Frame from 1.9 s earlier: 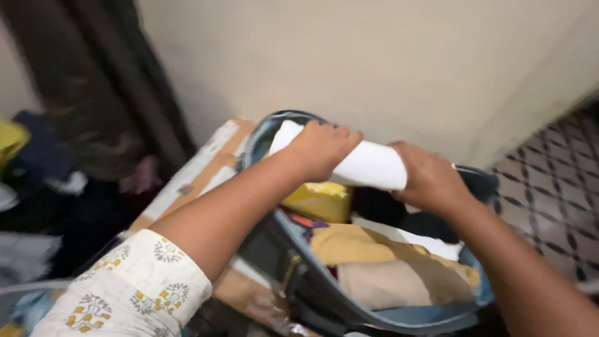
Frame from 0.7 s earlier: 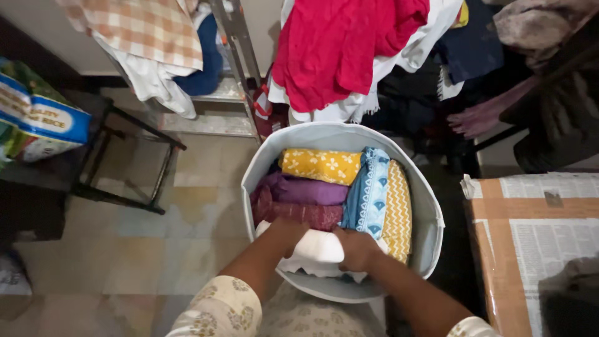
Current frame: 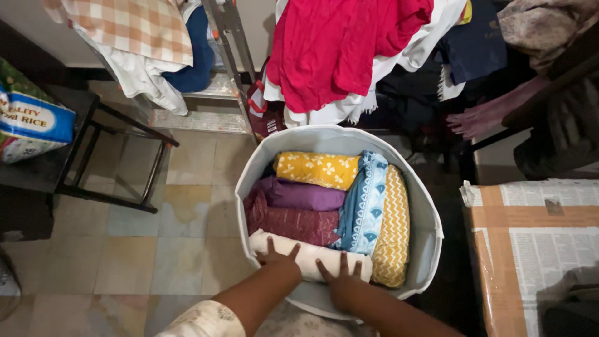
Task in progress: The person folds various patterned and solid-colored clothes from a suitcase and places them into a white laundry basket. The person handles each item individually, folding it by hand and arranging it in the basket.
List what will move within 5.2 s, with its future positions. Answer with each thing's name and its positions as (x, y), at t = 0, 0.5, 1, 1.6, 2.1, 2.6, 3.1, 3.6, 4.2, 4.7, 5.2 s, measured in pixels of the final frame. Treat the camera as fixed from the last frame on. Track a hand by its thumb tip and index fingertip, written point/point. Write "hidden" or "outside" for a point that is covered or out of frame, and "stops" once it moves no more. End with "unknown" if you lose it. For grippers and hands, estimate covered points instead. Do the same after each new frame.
beige rolled cloth: (0, 0) (0, 0) (0, 0) (0, 0) outside outside outside outside (485, 249) (408, 203) (413, 212)
left hand: (282, 277)/(284, 260) (272, 271)/(271, 263) (351, 184)/(348, 178) outside outside outside outside outside (385, 202)/(416, 161) (412, 201)/(390, 197) (407, 198)/(397, 200)
right hand: (336, 288)/(316, 258) (343, 287)/(319, 262) (380, 211)/(369, 198) outside outside outside outside outside (431, 241)/(434, 193) (393, 240)/(427, 211) (425, 215)/(438, 204)

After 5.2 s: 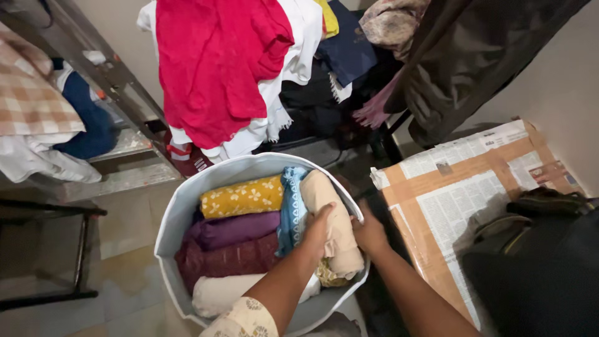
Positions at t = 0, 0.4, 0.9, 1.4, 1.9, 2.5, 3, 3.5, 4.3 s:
beige rolled cloth: (334, 223) (333, 218) (326, 219) (326, 219) (326, 223) (349, 219) stops
left hand: (333, 207)/(328, 208) (338, 200)/(307, 188) (335, 200)/(330, 184) (350, 225)/(335, 197) (342, 219)/(335, 195) (317, 172)/(322, 166) outside outside outside
right hand: (353, 219)/(362, 203) (354, 219)/(351, 216) (353, 222)/(348, 206) (347, 231)/(343, 213) (340, 234)/(339, 212) (361, 206)/(362, 197) outside outside outside

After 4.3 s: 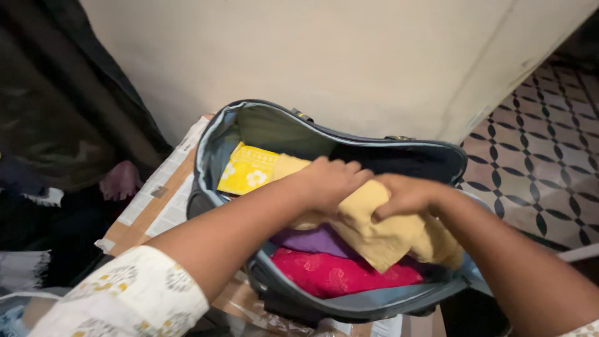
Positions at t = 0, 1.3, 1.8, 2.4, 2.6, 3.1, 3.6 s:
mustard yellow rolled cloth: (360, 213) outside outside outside outside outside outside
left hand: (344, 222)/(361, 180) outside outside outside outside outside outside
right hand: (375, 221)/(359, 202) outside outside outside outside outside outside/(9, 336)

